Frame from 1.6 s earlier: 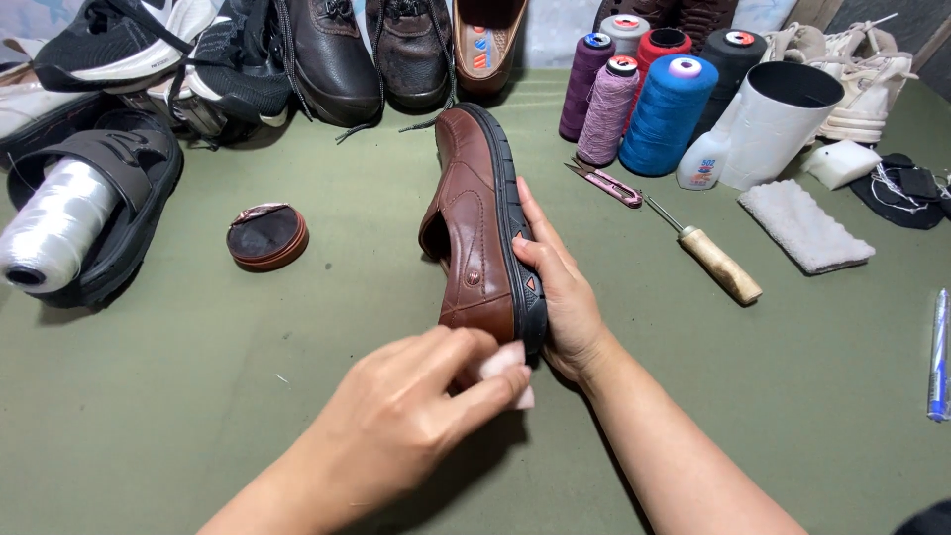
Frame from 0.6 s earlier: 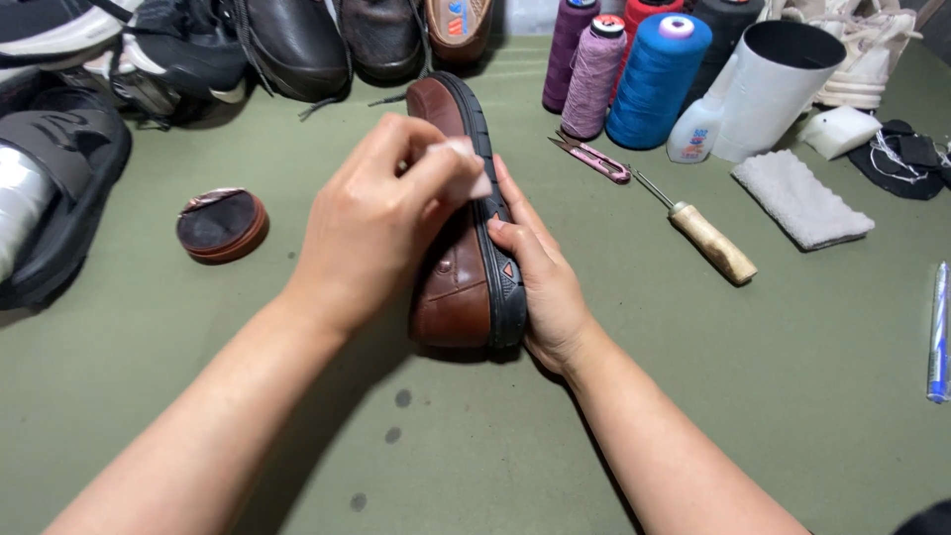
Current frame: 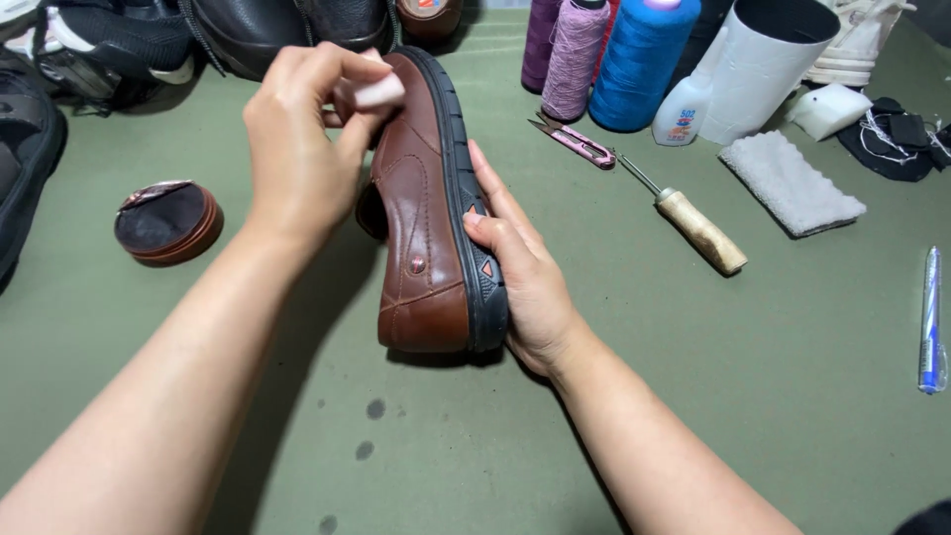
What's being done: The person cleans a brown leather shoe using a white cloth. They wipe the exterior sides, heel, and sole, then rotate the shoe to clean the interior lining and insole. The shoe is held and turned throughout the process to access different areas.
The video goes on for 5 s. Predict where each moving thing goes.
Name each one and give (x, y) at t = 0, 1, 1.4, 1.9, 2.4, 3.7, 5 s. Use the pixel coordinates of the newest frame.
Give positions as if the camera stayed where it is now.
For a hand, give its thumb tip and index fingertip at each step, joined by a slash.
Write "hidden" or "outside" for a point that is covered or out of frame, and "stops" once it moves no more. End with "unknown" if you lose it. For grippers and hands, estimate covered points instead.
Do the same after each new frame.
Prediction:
small white sponge stained with brown polish: (373, 91) (419, 306) (442, 206) (444, 123) (403, 78) (461, 301) (429, 67)
left hand: (385, 102)/(385, 81) (432, 325)/(440, 298) (455, 234)/(452, 213) (454, 148)/(450, 138) (401, 106)/(393, 73) (450, 324)/(473, 321) (424, 87)/(425, 65)

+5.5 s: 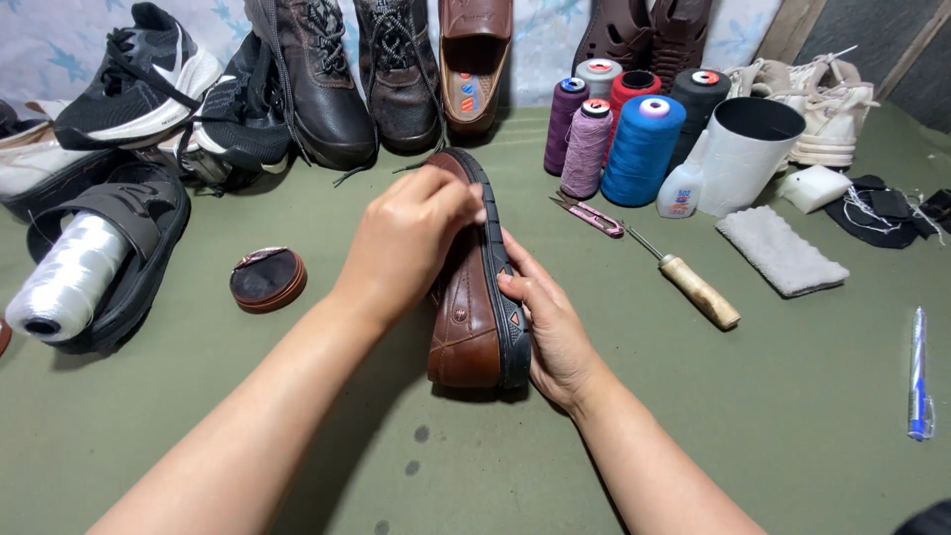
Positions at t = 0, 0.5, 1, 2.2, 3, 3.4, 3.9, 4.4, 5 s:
small white sponge stained with brown polish: (474, 202) (497, 320) (490, 235) (481, 305) (493, 376) (504, 344) (494, 248) (475, 184) (457, 175)
left hand: (474, 206)/(469, 213) (501, 314)/(492, 314) (485, 245)/(484, 230) (484, 320)/(486, 328) (497, 412)/(502, 412) (501, 373)/(514, 348) (492, 259)/(499, 238) (457, 196)/(477, 166) (454, 205)/(467, 171)

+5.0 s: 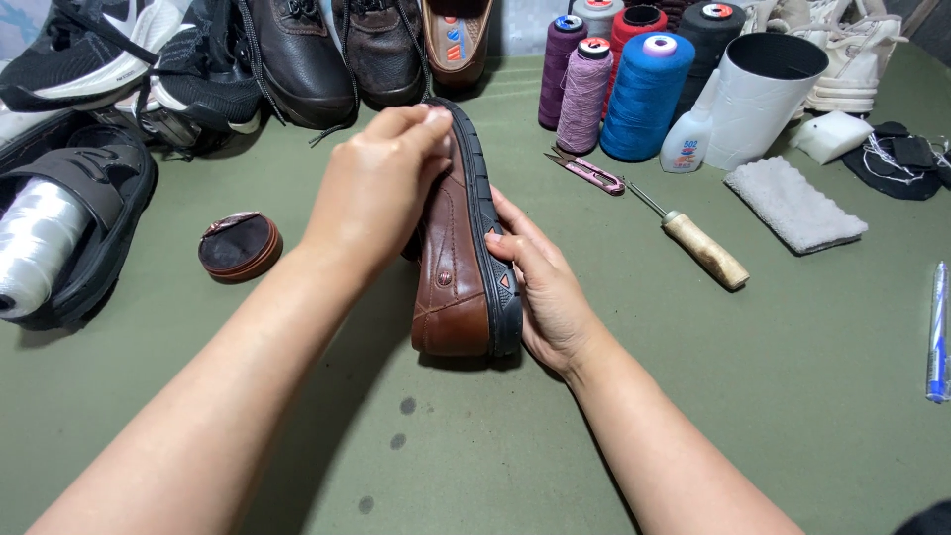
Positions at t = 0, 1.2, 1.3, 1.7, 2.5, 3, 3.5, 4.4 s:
small white sponge stained with brown polish: (438, 125) (449, 192) (448, 198) (450, 227) hidden hidden hidden (404, 120)
left hand: (437, 160)/(449, 120) (464, 232)/(476, 217) (460, 240)/(476, 222) (472, 272)/(484, 260) (444, 279)/(471, 221) (446, 288)/(458, 233) (429, 194)/(440, 165) (411, 159)/(403, 93)

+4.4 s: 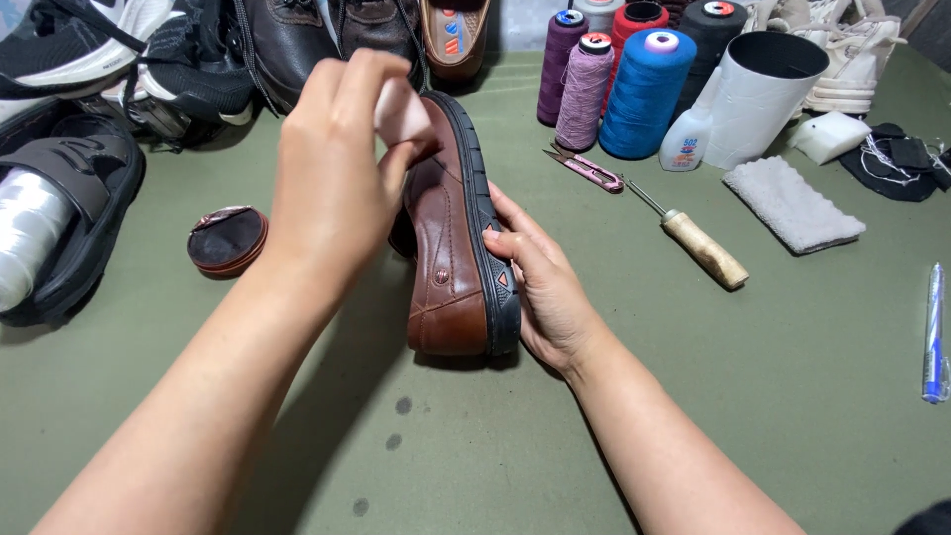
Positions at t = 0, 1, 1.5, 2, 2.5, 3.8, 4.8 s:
small white sponge stained with brown polish: (401, 114) (430, 146) (430, 137) (446, 159) (470, 206) (457, 185) (500, 182)
left hand: (408, 155)/(401, 87) (418, 151)/(406, 158) (422, 151)/(421, 143) (439, 157)/(449, 157) (471, 211)/(463, 206) (441, 230)/(443, 138) (484, 292)/(469, 273)
right hand: (488, 238)/(480, 186) (487, 238)/(480, 186) (487, 237)/(479, 185) (485, 237)/(476, 183) (488, 237)/(484, 184) (465, 232)/(475, 190) (485, 218)/(518, 155)

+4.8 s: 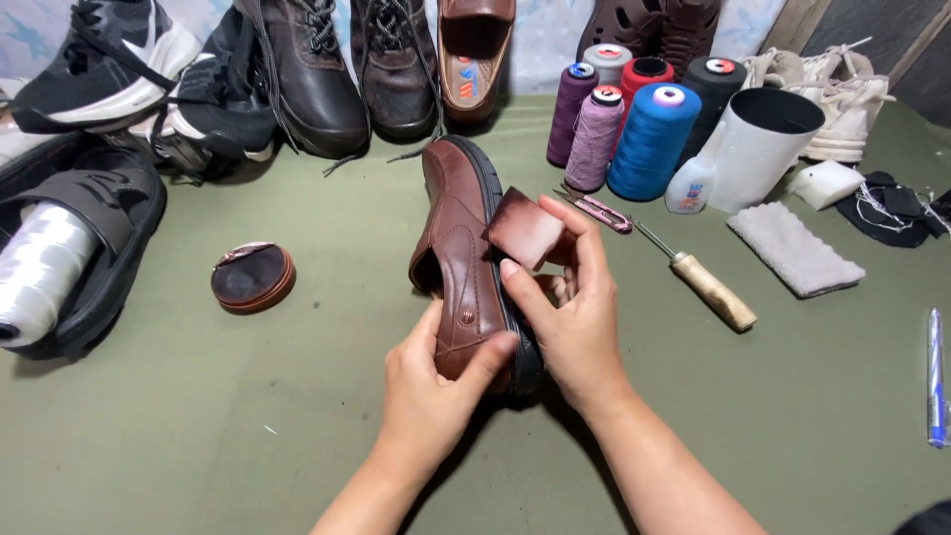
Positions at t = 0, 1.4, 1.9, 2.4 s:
brown leather loafer with black sole: (468, 260) (457, 241) stops
small white sponge stained with brown polish: (523, 229) (517, 265) (495, 293) (498, 292)
left hand: (506, 333)/(488, 313) (469, 353)/(362, 242) (455, 331)/(389, 251) (453, 334)/(390, 250)
right hand: (508, 263)/(540, 204) (500, 272)/(520, 270) (472, 297)/(490, 289) (472, 299)/(489, 293)

